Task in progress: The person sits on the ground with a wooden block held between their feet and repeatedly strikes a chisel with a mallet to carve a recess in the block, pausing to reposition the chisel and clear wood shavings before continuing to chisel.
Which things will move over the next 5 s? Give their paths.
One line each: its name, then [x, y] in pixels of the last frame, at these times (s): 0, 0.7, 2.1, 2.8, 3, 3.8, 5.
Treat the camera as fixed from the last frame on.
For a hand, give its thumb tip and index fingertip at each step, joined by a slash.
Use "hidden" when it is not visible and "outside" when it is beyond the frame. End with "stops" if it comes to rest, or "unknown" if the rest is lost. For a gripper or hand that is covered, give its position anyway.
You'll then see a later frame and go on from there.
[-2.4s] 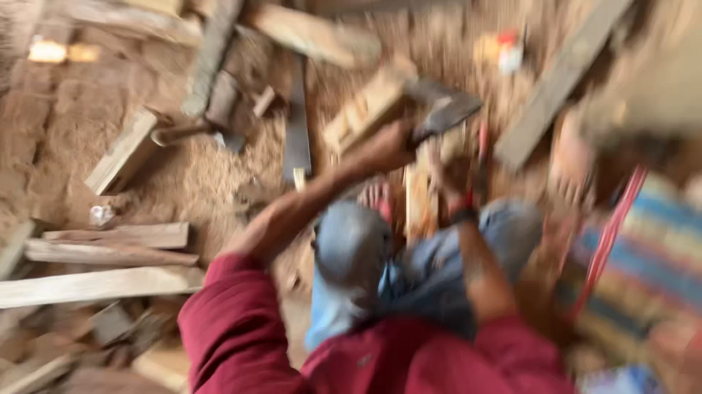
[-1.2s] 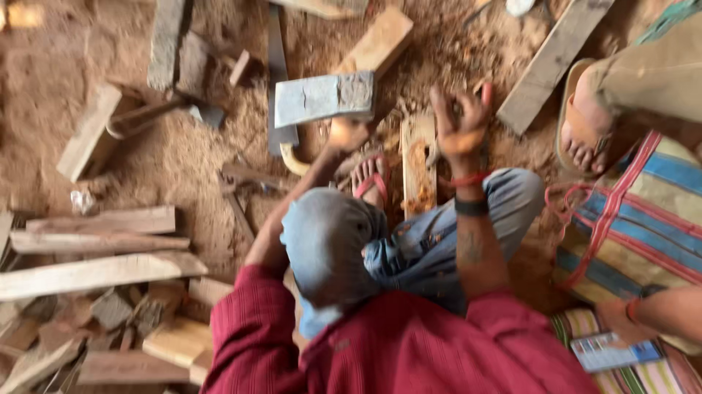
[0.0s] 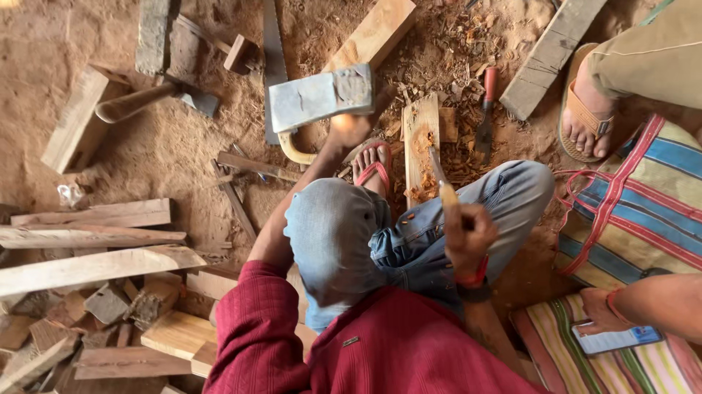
axe-like hammer with metal handle: [321, 98] [351, 98] [346, 110] [338, 106] [321, 106] [300, 111] [419, 59]
wooden-handled chisel: [444, 188] [444, 198] [445, 206] [505, 144] [492, 139] [479, 118] [460, 127]
left hand: [381, 103]/[382, 97] [396, 110]/[407, 99] [391, 120]/[409, 100] [392, 119]/[388, 112] [383, 99]/[385, 99] [364, 93]/[359, 94] [419, 111]/[413, 86]
right hand: [450, 215]/[452, 219] [438, 227]/[450, 202] [442, 237]/[458, 209] [497, 191]/[506, 166] [511, 170]/[518, 148] [477, 99]/[482, 100] [434, 115]/[447, 108]

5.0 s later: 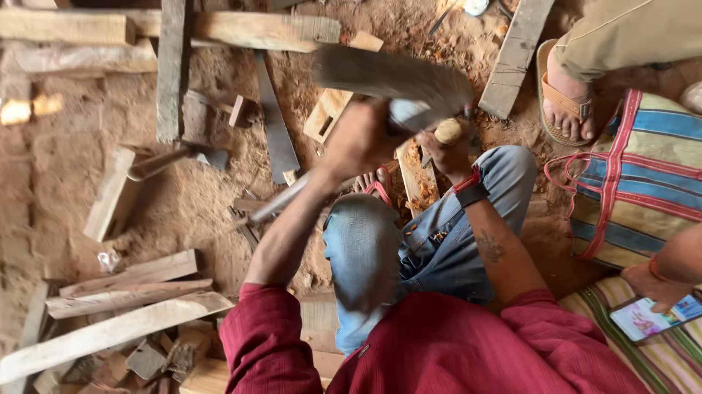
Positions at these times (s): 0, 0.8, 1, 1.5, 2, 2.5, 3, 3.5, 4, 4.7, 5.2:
axe-like hammer with metal handle: [389, 82] [290, 69] [327, 77] [397, 91] [337, 122] [324, 145] [325, 150] [321, 151] [327, 179] [336, 145] [317, 151]
wooden-handled chisel: [444, 135] [437, 138] [436, 140] [441, 147] [424, 98] [443, 212] [435, 131] [447, 148] [446, 167] [454, 123] [448, 124]
left hand: [399, 125]/[389, 105] [335, 129]/[332, 113] outside [400, 131]/[398, 114] [386, 135]/[387, 127] [384, 155]/[375, 147] [387, 154]/[377, 133] [378, 147]/[376, 140] [381, 180]/[383, 179] [378, 155]/[384, 145] [373, 137]/[369, 146]
right hand: [418, 129]/[429, 121] [414, 139]/[422, 141] [415, 138]/[423, 143] [436, 129]/[441, 120] [394, 45]/[400, 47] [447, 255]/[453, 258] [426, 122]/[429, 102] [427, 141]/[434, 147] [431, 156]/[438, 165] [454, 109]/[458, 106] [432, 105]/[440, 107]

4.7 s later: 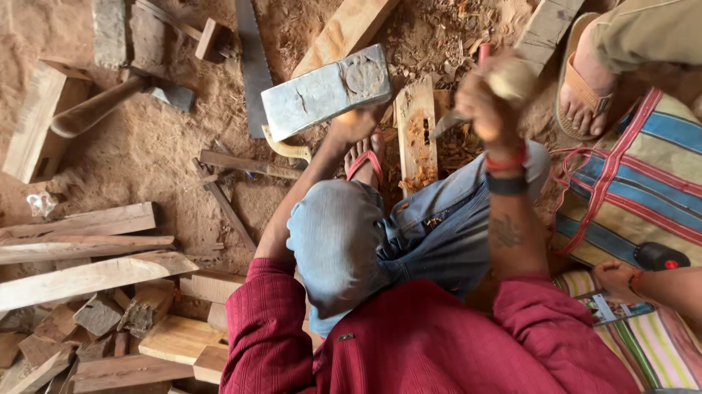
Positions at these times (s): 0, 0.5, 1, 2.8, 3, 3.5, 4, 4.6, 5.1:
axe-like hammer with metal handle: [326, 93] [308, 102] [309, 105] hidden [432, 54] [381, 31] outside [419, 58] [404, 61]
wooden-handled chisel: [483, 98] [470, 95] [468, 91] [454, 110] [451, 111] [448, 118] [448, 123] [455, 130] [450, 131]
left hand: [373, 112]/[381, 101] [376, 95]/[369, 104] [383, 93]/[369, 104] unknown
right hand: [488, 81]/[491, 78] [457, 68]/[464, 72] [459, 57]/[464, 66] [432, 101]/[439, 107] [428, 107]/[436, 111] [424, 111]/[433, 116] [425, 113]/[434, 118] [435, 115]/[465, 85] [447, 90]/[464, 70]

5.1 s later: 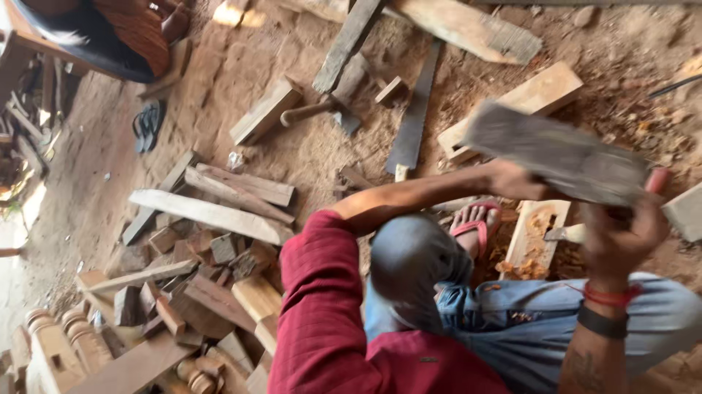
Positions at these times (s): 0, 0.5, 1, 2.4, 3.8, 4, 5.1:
axe-like hammer with metal handle: [557, 155] [493, 116] [493, 127] [503, 128] [531, 135] [523, 158] [558, 215]
wooden-handled chisel: [581, 233] [560, 265] [543, 291] [590, 267] [637, 247] [606, 263] hidden
left hand: [554, 193]/[570, 181] [538, 152]/[542, 139] [540, 171]/[566, 161] [528, 119]/[567, 126] [581, 194]/[589, 149] [591, 203]/[610, 153] [574, 265]/[620, 238]
right hand: [592, 193]/[621, 181] [580, 209]/[594, 202] [507, 315]/[538, 304] [567, 242]/[575, 254] [645, 235]/[655, 241] [603, 252]/[607, 252] [546, 236]/[571, 228]

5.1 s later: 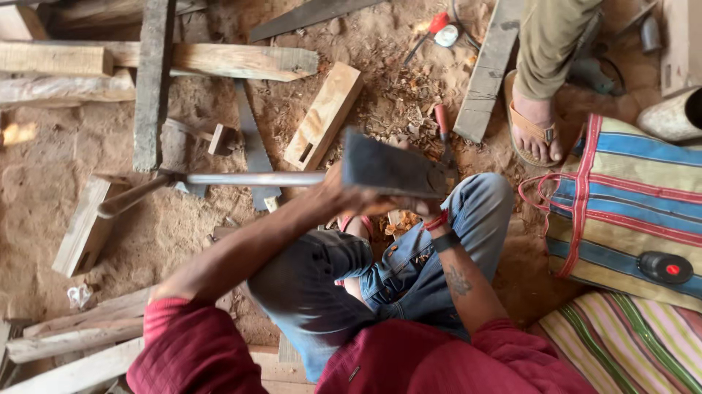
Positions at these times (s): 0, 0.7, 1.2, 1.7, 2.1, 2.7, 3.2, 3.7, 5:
axe-like hammer with metal handle: [384, 170] [387, 169] [386, 167] [359, 162] [276, 152] [391, 167] [353, 116] [329, 130] [317, 111]
wooden-handled chisel: hidden hidden hidden [426, 185] [413, 91] [409, 125] [406, 145] [385, 98] [408, 116]
left hand: [414, 198]/[425, 163] [401, 204]/[403, 167] [404, 202]/[404, 171] [393, 181]/[391, 152] [334, 177]/[329, 152] [408, 194]/[399, 159] [401, 146]/[395, 128] [388, 155]/[371, 102] [365, 120]/[364, 105]
right hand: [400, 193]/[411, 178] [392, 191]/[403, 168] [397, 191]/[405, 171] [392, 187]/[401, 182] [377, 126]/[386, 131] [403, 179]/[410, 178] [388, 158]/[396, 154] [377, 116]/[385, 113] [403, 104]/[416, 97]

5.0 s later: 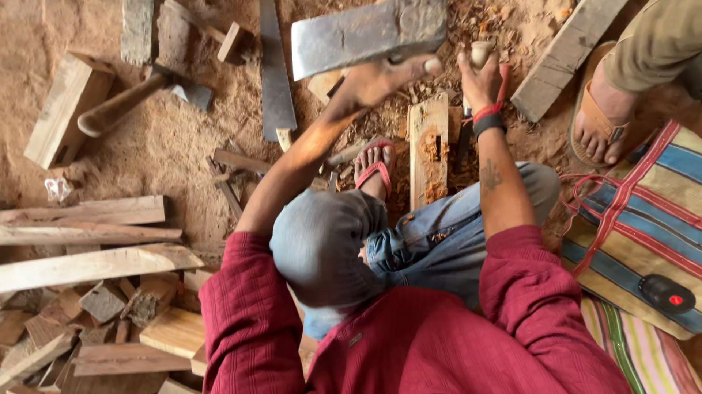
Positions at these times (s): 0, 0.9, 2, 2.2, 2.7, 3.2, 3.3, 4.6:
axe-like hammer with metal handle: [369, 36] [344, 37] [333, 32] [344, 33] [349, 38] [344, 42] [344, 45] [394, 75]
wooden-handled chisel: [477, 71] [488, 101] stops
red-handled wide chisel: [503, 85] [503, 85] [542, 115] [513, 128] [491, 140] [489, 142] [491, 142] [473, 138]
left hand: [429, 66]/[427, 41] [398, 69]/[412, 26] [402, 44]/[392, 30] [412, 50]/[410, 22] [418, 53]/[423, 21] [417, 55]/[416, 24] [416, 55]/[419, 26] [420, 91]/[433, 44]
right hand: [462, 46]/[480, 41] [414, 172]/[423, 154] [540, 91]/[550, 90] [527, 107]/[534, 105] [503, 122]/[505, 136] [499, 124]/[501, 137] [500, 124]/[501, 139] [461, 127]/[471, 138]

